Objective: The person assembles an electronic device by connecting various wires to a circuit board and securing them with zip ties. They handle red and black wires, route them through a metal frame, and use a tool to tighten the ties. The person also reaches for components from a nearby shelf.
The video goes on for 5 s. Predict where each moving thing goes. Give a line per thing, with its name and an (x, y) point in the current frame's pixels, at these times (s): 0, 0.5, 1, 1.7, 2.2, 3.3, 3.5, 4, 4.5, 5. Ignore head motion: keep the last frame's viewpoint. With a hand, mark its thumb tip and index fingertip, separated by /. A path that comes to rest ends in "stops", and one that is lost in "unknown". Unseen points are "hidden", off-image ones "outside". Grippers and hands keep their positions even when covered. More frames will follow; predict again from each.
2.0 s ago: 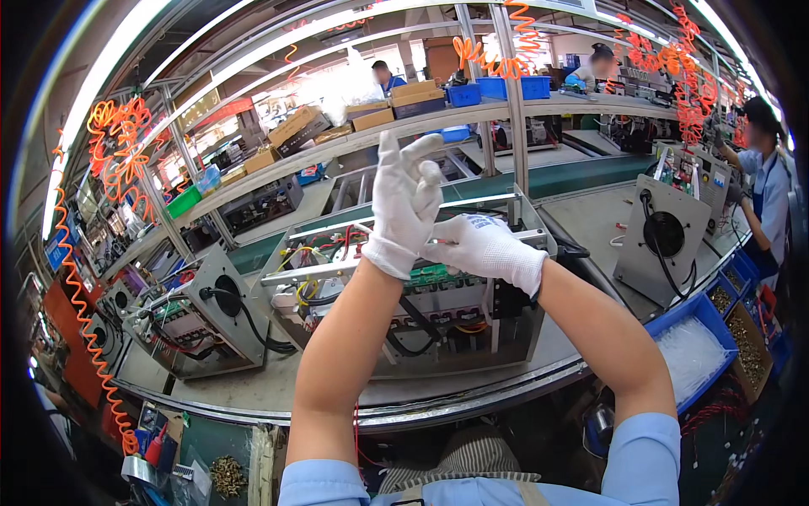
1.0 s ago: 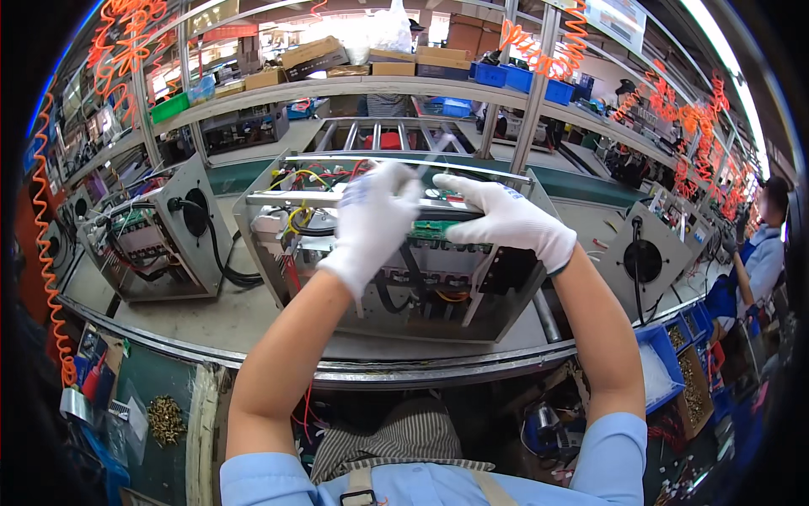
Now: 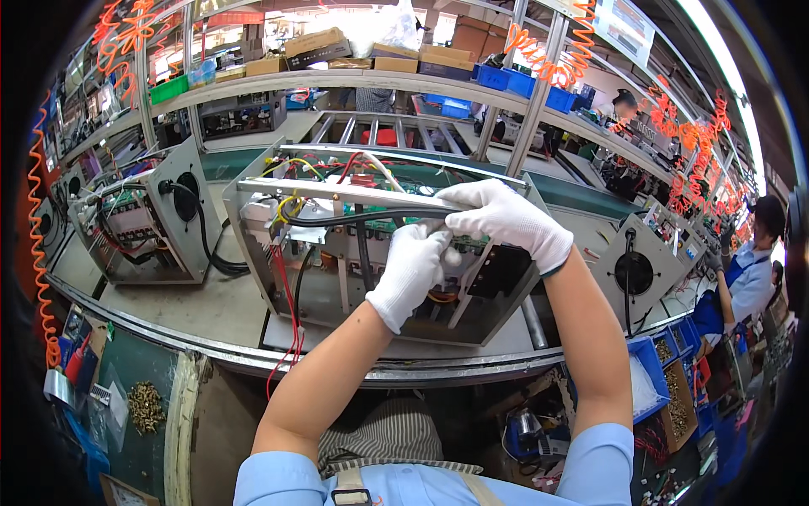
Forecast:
thick black cable: (379, 215) (354, 217) (356, 221) (379, 214) (399, 213) (388, 211) stops
left hand: (451, 228)/(458, 228) (444, 221)/(457, 219) (451, 218)/(453, 229) (471, 197)/(467, 191) (468, 260)/(461, 254) (302, 185)/(304, 165) (352, 166)/(355, 147) (322, 166)/(317, 184) (309, 156)/(315, 150) (275, 190)/(294, 158)
right hand: (450, 225)/(437, 203) (451, 230)/(431, 198) (452, 229)/(441, 208) (467, 229)/(460, 210) (469, 230)/(445, 187) (405, 166)/(396, 160) (351, 163)/(349, 166) (393, 178)/(392, 159) (617, 359)/(624, 356) (690, 337)/(686, 337)

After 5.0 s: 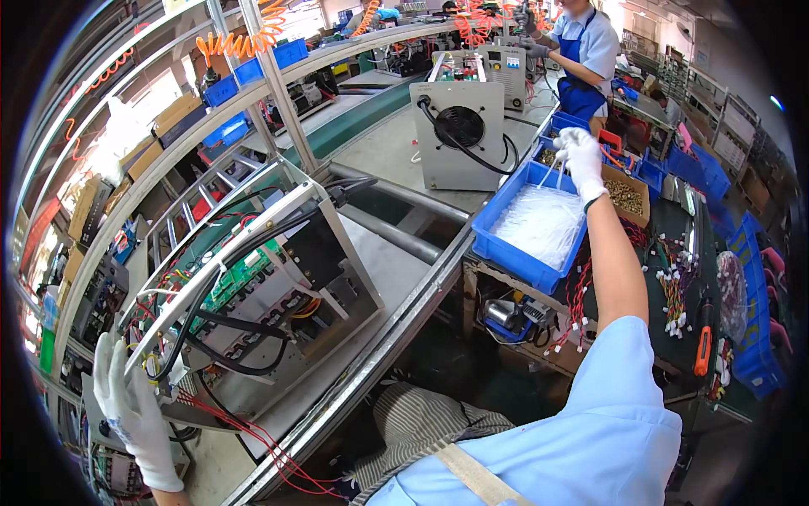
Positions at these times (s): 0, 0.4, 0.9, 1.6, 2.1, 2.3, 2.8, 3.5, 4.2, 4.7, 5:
white zip tie: (559, 175) hidden hidden (224, 337) (211, 334) (204, 340) (198, 325) (176, 313) (178, 306) (176, 303) (164, 300)
white zip tie: (547, 175) hidden hidden hidden (208, 345) (205, 342) (197, 333) hidden hidden hidden hidden
thick black cable: (202, 293) (202, 293) (202, 293) (203, 321) (206, 314) (207, 311) (208, 313) (202, 303) stops
left hand: (132, 375)/(119, 345) (322, 408)/(314, 332) (238, 397)/(224, 364) (228, 366)/(226, 366) (221, 331)/(229, 322) (219, 343)/(227, 333) (212, 314)/(221, 308) (178, 321)/(194, 316) (182, 320)/(198, 326) (179, 315)/(197, 324) (177, 307)/(194, 319)
right hand: (563, 131)/(559, 134) (319, 380)/(302, 369) (256, 354)/(239, 351) (206, 321)/(183, 289) (214, 311)/(181, 299) (216, 308)/(181, 299) (212, 317)/(193, 291) (210, 311)/(182, 301) stops

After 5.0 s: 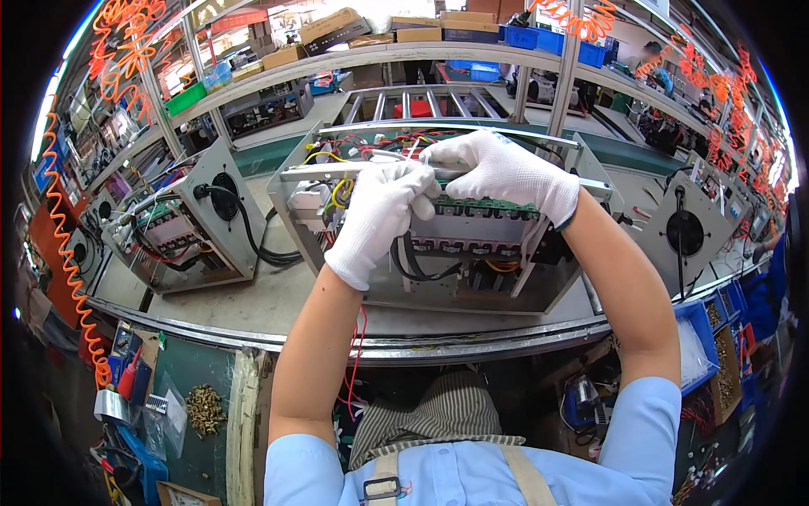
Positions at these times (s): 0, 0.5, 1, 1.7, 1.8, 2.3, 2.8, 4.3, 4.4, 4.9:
white zip tie: (413, 151) (422, 128) (429, 176) (429, 176) (429, 176) (429, 176) (429, 176) (429, 176) (429, 176) hidden
white zip tie: hidden hidden (283, 225) (248, 212) hidden hidden hidden hidden hidden hidden
thick black cable: (442, 182) (438, 186) (421, 187) (399, 185) (389, 187) (389, 192) (389, 192) (389, 192) (389, 192) (367, 198)
short red wire with white connector: hidden hidden hidden hidden hidden (330, 144) (329, 133) (318, 149) (321, 149) (288, 144)
left hand: (428, 167)/(432, 190) (425, 153)/(414, 150) (407, 210)/(399, 164) (348, 216)/(350, 182) (343, 217)/(348, 187) (337, 189)/(339, 182) (333, 142)/(343, 127) (324, 164)/(313, 167) (326, 164)/(313, 169) (297, 152)/(306, 131)
right hand: (456, 192)/(426, 169) (454, 194)/(426, 167) (451, 194)/(426, 155) (417, 203)/(408, 146) (395, 201)/(382, 146) (365, 174)/(366, 163) (363, 159)/(338, 141) (369, 165)/(365, 164) (371, 165)/(366, 165) (371, 207)/(378, 171)

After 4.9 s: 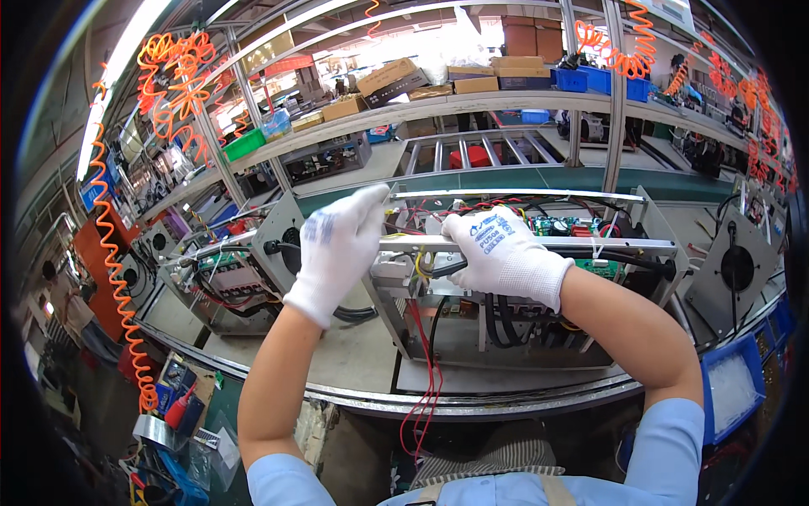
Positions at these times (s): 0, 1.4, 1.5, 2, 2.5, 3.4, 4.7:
white zip tie: hidden hidden hidden hidden hidden (422, 256) (445, 258)
thick black cable: (453, 268) (436, 249) (438, 249) (438, 249) (447, 253) (456, 252) (456, 248)
left hand: (380, 221)/(387, 199) (423, 266)/(426, 225) (424, 263)/(428, 229) (318, 241)/(346, 226) (354, 183)/(388, 168) (432, 261)/(437, 264) (443, 265)/(449, 264)
right hand: (455, 277)/(460, 239) (446, 257)/(458, 241) (446, 257)/(458, 241) (444, 259)/(451, 233) (439, 265)/(432, 253) (461, 262)/(453, 234) (455, 264)/(441, 228)

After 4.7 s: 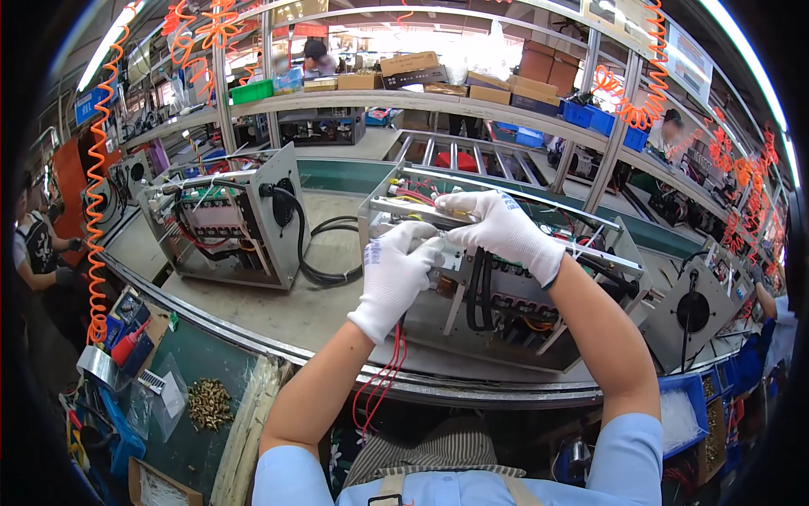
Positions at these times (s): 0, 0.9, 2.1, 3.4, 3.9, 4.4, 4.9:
white zip tie: (441, 231) (438, 214) (448, 212) (446, 223) stops
thick black cable: (453, 225) (453, 223) (456, 224) (466, 229) (477, 229) (489, 229) (489, 229)
long red wires: (394, 357) (394, 357) (394, 357) (394, 357) (394, 357) (398, 351) (371, 340)
left hand: (438, 237)/(442, 239) (436, 215)/(435, 225) (442, 200)/(444, 197) (400, 276)/(400, 246) (446, 228)/(446, 248) (388, 310)/(395, 314) (373, 389)/(372, 393)
right hand: (448, 240)/(440, 206) (449, 238)/(438, 208) (448, 238)/(441, 213) (461, 245)/(466, 197) (456, 232)/(463, 214) (447, 354)/(440, 337) (428, 390)/(425, 369)

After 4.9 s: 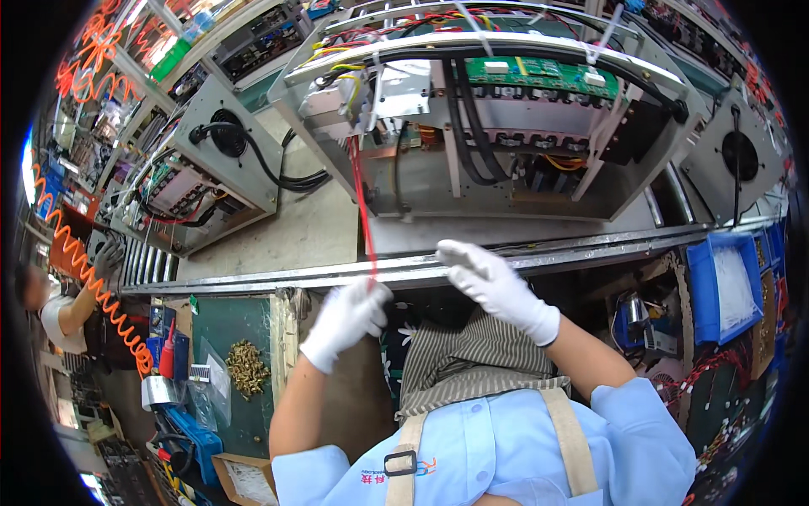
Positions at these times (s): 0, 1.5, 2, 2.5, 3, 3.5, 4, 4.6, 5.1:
long red wires: (367, 234) (493, 203) (430, 188) (421, 189) (418, 189) (421, 190) (419, 191) (420, 196) (411, 205)
left hand: (386, 291)/(389, 294) (501, 183)/(504, 171) (444, 162)/(436, 151) unknown
right hand: (447, 275)/(441, 248) (598, 253)/(593, 248) (548, 219)/(540, 219) (551, 217)/(544, 219) (550, 218)/(543, 220) (550, 218)/(544, 221) (548, 219)/(542, 219) (547, 220)/(541, 219) (539, 230)/(533, 229)

